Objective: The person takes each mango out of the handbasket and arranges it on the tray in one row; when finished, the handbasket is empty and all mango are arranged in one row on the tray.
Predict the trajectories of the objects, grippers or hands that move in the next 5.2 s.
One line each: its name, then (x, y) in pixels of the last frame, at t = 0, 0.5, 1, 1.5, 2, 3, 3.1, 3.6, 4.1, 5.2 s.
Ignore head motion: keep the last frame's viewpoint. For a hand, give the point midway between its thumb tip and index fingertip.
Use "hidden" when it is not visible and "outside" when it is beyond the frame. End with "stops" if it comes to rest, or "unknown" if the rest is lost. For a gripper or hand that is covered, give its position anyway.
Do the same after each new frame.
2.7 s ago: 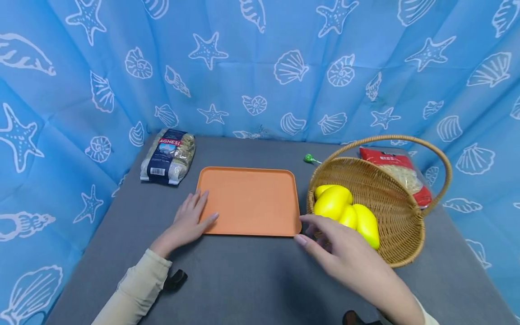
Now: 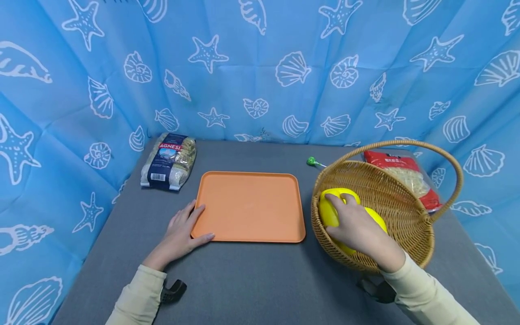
yellow mango: (330, 210) (337, 209) (346, 206) (308, 208) (250, 198) (213, 186) (213, 187) (209, 185) stops
right hand: (331, 212) (340, 208) (348, 209) (310, 210) (254, 195) (217, 182) (217, 182) (211, 180) (212, 180) (216, 205)

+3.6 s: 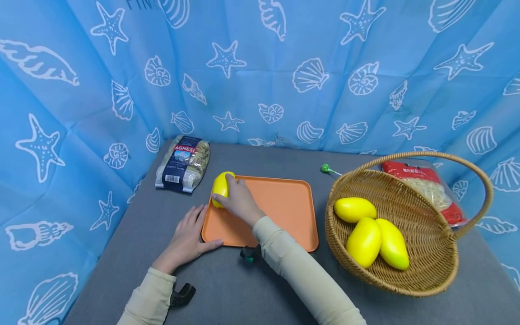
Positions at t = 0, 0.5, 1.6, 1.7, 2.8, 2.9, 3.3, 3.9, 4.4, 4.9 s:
right hand: (224, 184) (226, 184) (231, 209) (233, 213) (375, 211) (376, 214) (375, 222) (369, 231) (368, 231) (365, 228)

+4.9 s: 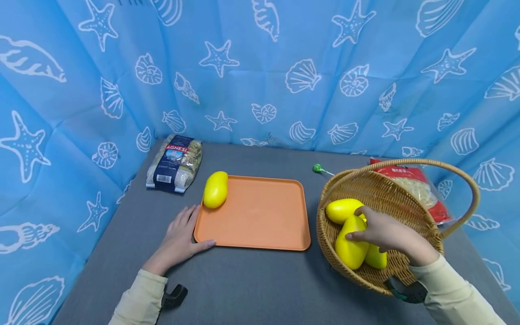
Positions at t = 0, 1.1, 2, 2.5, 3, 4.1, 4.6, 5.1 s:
yellow mango: (352, 242) (352, 244) (361, 234) (369, 231) (324, 235) (243, 202) (239, 197) (239, 193)
right hand: (357, 226) (355, 231) (362, 217) (375, 218) (330, 223) (252, 191) (248, 182) (248, 178)

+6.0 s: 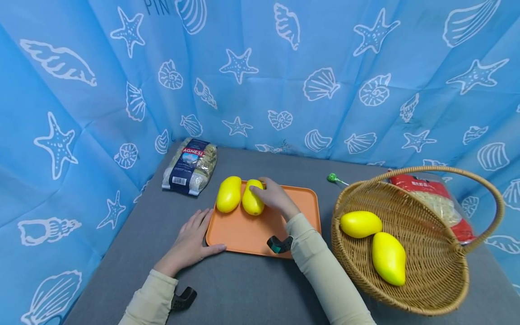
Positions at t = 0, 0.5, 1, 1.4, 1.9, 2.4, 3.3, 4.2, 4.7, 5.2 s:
yellow mango: (361, 224) (361, 224) (361, 224) (361, 224) (361, 224) (361, 224) (361, 225) (361, 232) stops
right hand: (260, 183) (261, 183) (263, 184) (266, 184) (276, 209) (328, 235) (378, 219) (359, 220) (366, 220) (363, 224)

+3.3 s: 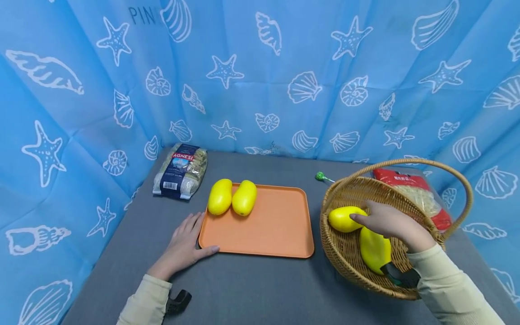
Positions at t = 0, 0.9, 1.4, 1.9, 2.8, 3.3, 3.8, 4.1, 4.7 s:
yellow mango: (347, 218) (347, 226) (351, 228) (349, 228) (349, 229) (347, 225) (353, 219) (350, 225) (297, 226)
right hand: (362, 212) (345, 214) (351, 214) (349, 218) (346, 219) (345, 214) (349, 208) (344, 214) (296, 216)

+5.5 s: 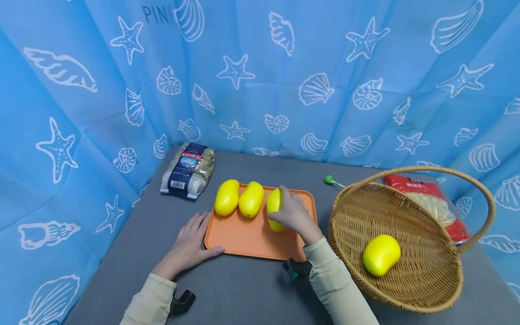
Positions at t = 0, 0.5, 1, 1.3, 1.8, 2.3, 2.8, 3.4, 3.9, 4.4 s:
yellow mango: (381, 255) (381, 255) (381, 255) (381, 255) (381, 255) (381, 255) (381, 255) (376, 245) stops
right hand: (279, 199) (278, 197) (278, 196) (279, 195) (288, 204) (361, 219) (391, 229) (381, 237) stops

